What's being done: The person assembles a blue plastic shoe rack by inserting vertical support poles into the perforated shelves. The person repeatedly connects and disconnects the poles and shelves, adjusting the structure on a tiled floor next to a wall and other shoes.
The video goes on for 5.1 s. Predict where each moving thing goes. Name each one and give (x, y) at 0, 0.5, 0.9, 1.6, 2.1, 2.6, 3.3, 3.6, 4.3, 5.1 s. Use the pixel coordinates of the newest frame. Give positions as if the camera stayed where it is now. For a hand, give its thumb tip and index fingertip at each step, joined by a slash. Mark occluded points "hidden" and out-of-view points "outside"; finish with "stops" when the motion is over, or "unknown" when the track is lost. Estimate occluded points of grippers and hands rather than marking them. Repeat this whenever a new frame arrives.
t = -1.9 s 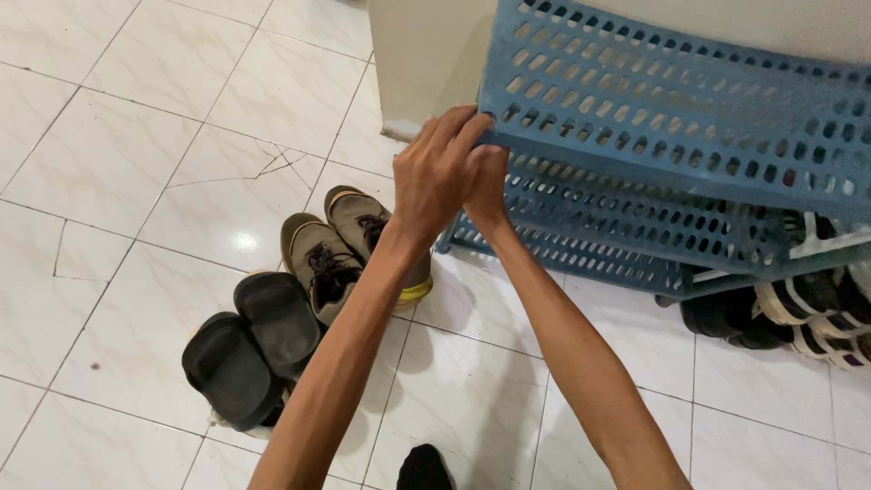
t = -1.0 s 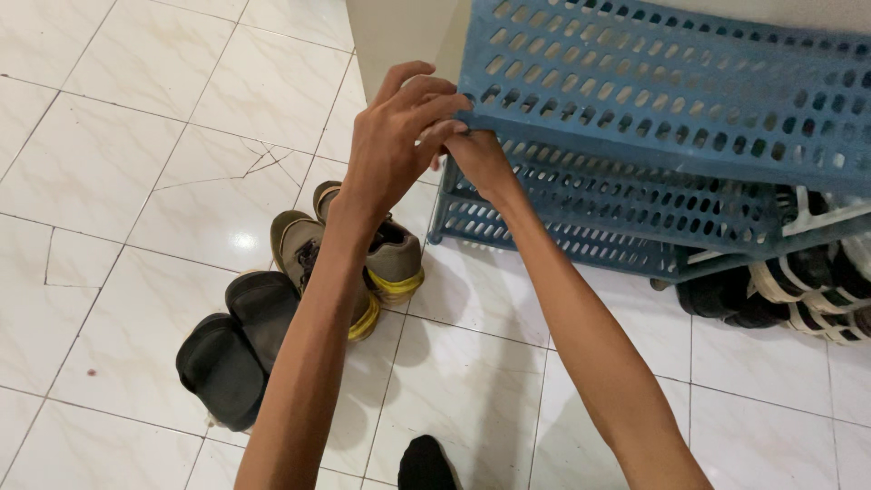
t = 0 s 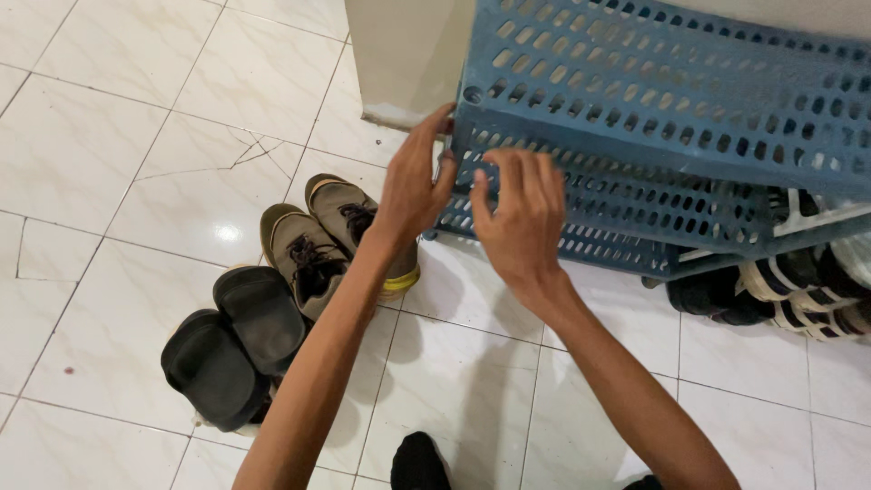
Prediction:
blue perforated plastic shelf: (683, 84) (670, 87) (663, 89) (675, 85) (674, 89) (682, 85) (671, 99) stops
left hand: (451, 150)/(447, 99) (469, 118)/(463, 116) (476, 121)/(474, 125) (469, 116)/(474, 123) (482, 125)/(471, 148) (480, 125)/(470, 136) (456, 166)/(445, 143) (443, 189)/(439, 166) stops
right hand: (481, 174)/(491, 149) (499, 112)/(463, 61) (505, 106)/(464, 58) (504, 112)/(463, 58) (506, 105)/(469, 46) (497, 101)/(470, 41) (490, 124)/(474, 65) (454, 179)/(471, 151) (432, 161)/(441, 150) (431, 161)/(446, 145)

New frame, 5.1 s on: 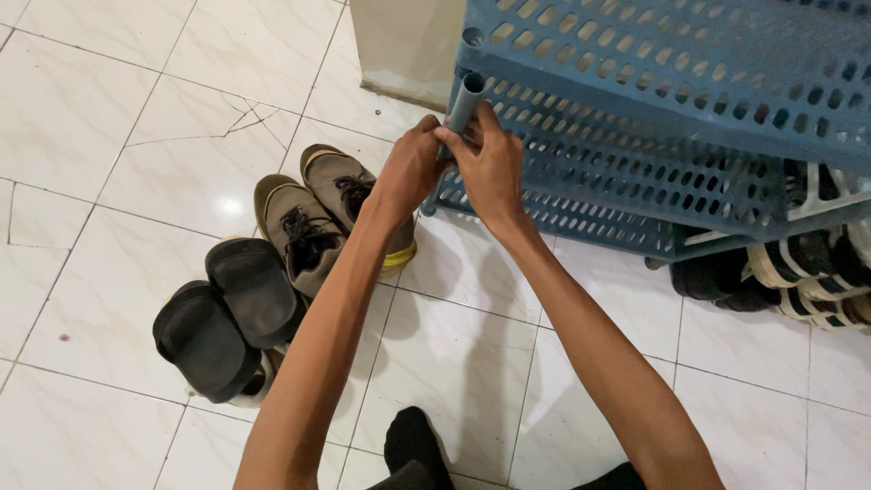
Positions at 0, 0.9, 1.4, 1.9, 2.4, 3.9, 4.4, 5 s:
blue plastic support pole: (457, 118) (453, 132) (522, 141) (640, 198) (748, 294) (715, 341) (717, 344) (722, 345)
left hand: (452, 159)/(444, 142) (449, 156)/(448, 141) (468, 163)/(462, 144) (582, 196)/(588, 182) (761, 294)/(768, 284) (703, 337)/(711, 330) (709, 338)/(714, 330) (737, 311)/(748, 304)
right hand: (441, 131)/(457, 115) (434, 134)/(459, 113) (507, 148)/(525, 133) (654, 207)/(676, 201) (789, 315)/(817, 315) (764, 354)/(763, 340) (762, 356)/(768, 341) (846, 279)/(864, 270)

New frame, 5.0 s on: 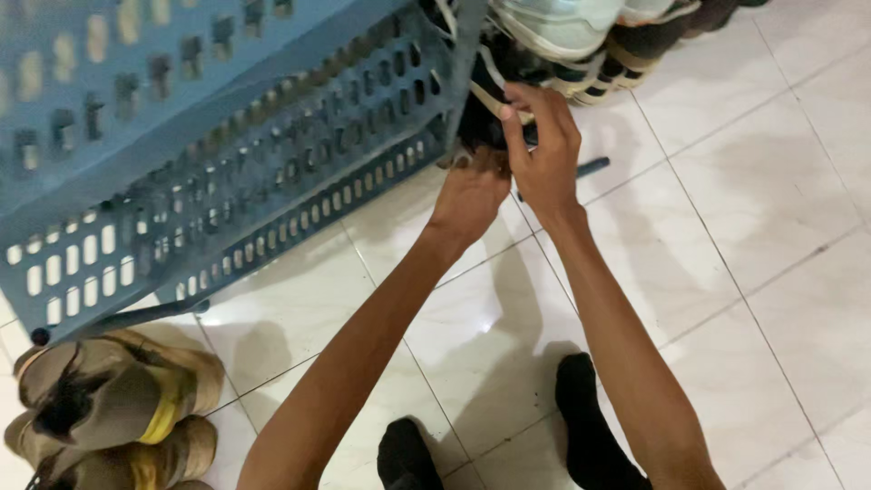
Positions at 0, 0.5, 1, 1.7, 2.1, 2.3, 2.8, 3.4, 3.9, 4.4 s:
blue perforated plastic shelf: (136, 68) (136, 68) (136, 68) (138, 32) (137, 30) (134, 24) (145, 28) (139, 14) (146, 13) (146, 13)
blue plastic support pole: (467, 48) (462, 19) (484, 6) (513, 11) (522, 3) (523, 8) (517, 12) (513, 14) (506, 14) (495, 19)
left hand: (490, 186)/(496, 169) (440, 138)/(435, 106) (468, 123)/(491, 73) outside outside outside outside outside (471, 99)/(471, 74) (465, 92)/(467, 82)
right hand: (508, 110)/(515, 87) (448, 52)/(464, 8) (470, 60)/(481, 10) outside outside outside (513, 0)/outside outside (494, 26)/outside (481, 32)/(491, 10)

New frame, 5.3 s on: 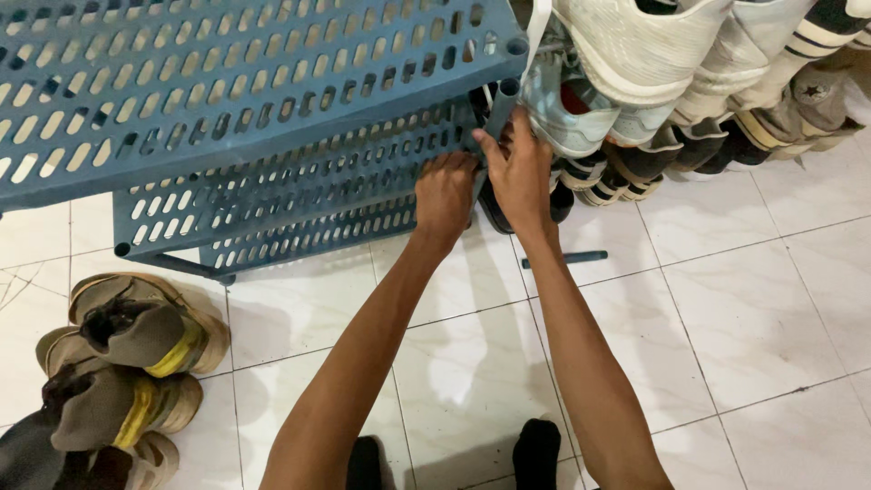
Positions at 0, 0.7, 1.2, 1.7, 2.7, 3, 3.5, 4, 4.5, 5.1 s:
blue plastic support pole: (565, 259) (565, 259) (565, 259) (565, 259) (565, 259) (565, 259) (579, 252) (590, 257) (608, 264) (585, 265)
blue plastic support pole: (495, 124) (496, 125) (499, 126) (519, 109) (574, 262) (571, 272) (574, 271) (588, 270) (606, 276) (582, 275)
left hand: (471, 171)/(473, 164) (466, 176)/(469, 166) (466, 174)/(469, 169) (467, 179)/(473, 160) (545, 272)/(552, 251) (536, 288)/(540, 262) (539, 279)/(548, 255) (542, 273)/(551, 252) (545, 271)/(551, 250) (489, 241)/(495, 222)
right hand: (477, 133)/(496, 112) (477, 136)/(495, 116) (481, 143)/(494, 120) (490, 132)/(515, 120) (599, 280)/(596, 261) (598, 280)/(589, 267) (592, 277)/(584, 250) (591, 274)/(582, 248) (593, 274)/(592, 245) (512, 211)/(514, 207)

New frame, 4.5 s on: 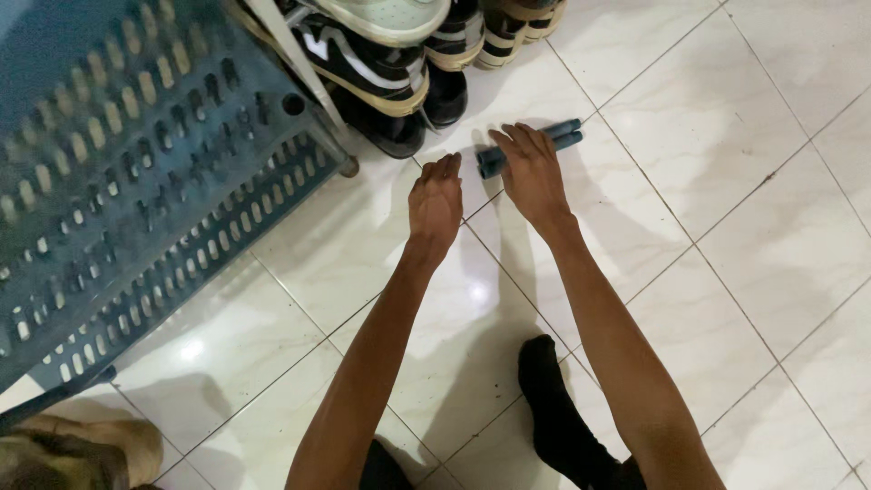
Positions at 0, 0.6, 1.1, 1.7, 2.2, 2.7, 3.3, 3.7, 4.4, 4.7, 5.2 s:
blue perforated plastic shelf: (34, 41) (34, 41) (34, 41) (34, 41) (34, 41) (34, 41) outside outside outside outside outside
blue plastic support pole: (528, 140) (505, 150) (505, 150) (505, 150) (505, 150) (505, 150) (505, 150) hidden hidden hidden hidden
blue plastic support pole: (531, 154) (506, 163) (506, 163) (506, 163) (506, 163) (506, 163) (506, 163) hidden hidden hidden hidden
left hand: (458, 183)/(455, 156) (364, 187)/(359, 160) (188, 233)/(171, 208) outside outside outside outside outside outside outside outside
right hand: (510, 165)/(497, 133) (364, 142)/(364, 137) (140, 197)/(142, 187) outside outside outside outside outside outside outside outside

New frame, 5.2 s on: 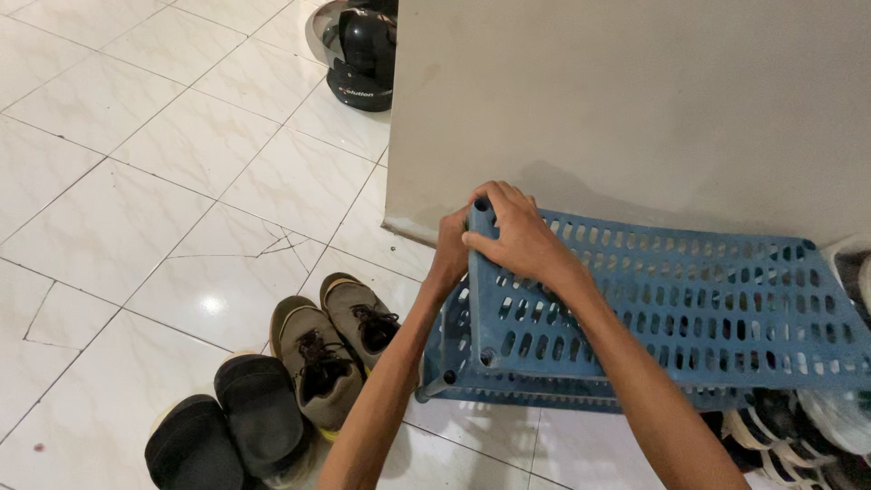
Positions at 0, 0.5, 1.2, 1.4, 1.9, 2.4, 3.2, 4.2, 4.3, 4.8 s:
blue perforated plastic shelf: (664, 304) (660, 301) (662, 302) (665, 306) (666, 308) (662, 307) (661, 302) (659, 315) (657, 312) (641, 317)
left hand: (489, 228)/(483, 223) (489, 223)/(483, 224) (488, 230)/(486, 212) (479, 223)/(485, 217) (496, 231)/(491, 235) (474, 220)/(475, 216) (483, 218)/(475, 228) (461, 239)/(472, 216) (453, 219)/(464, 200) (582, 242)/(592, 231)
right hand: (468, 235)/(474, 201) (462, 223)/(474, 206) (461, 215)/(482, 207) (463, 209)/(487, 213) (468, 215)/(486, 213) (466, 207)/(487, 209) (487, 184)/(502, 193) (468, 241)/(488, 231) (477, 242)/(494, 229) (605, 256)/(619, 232)

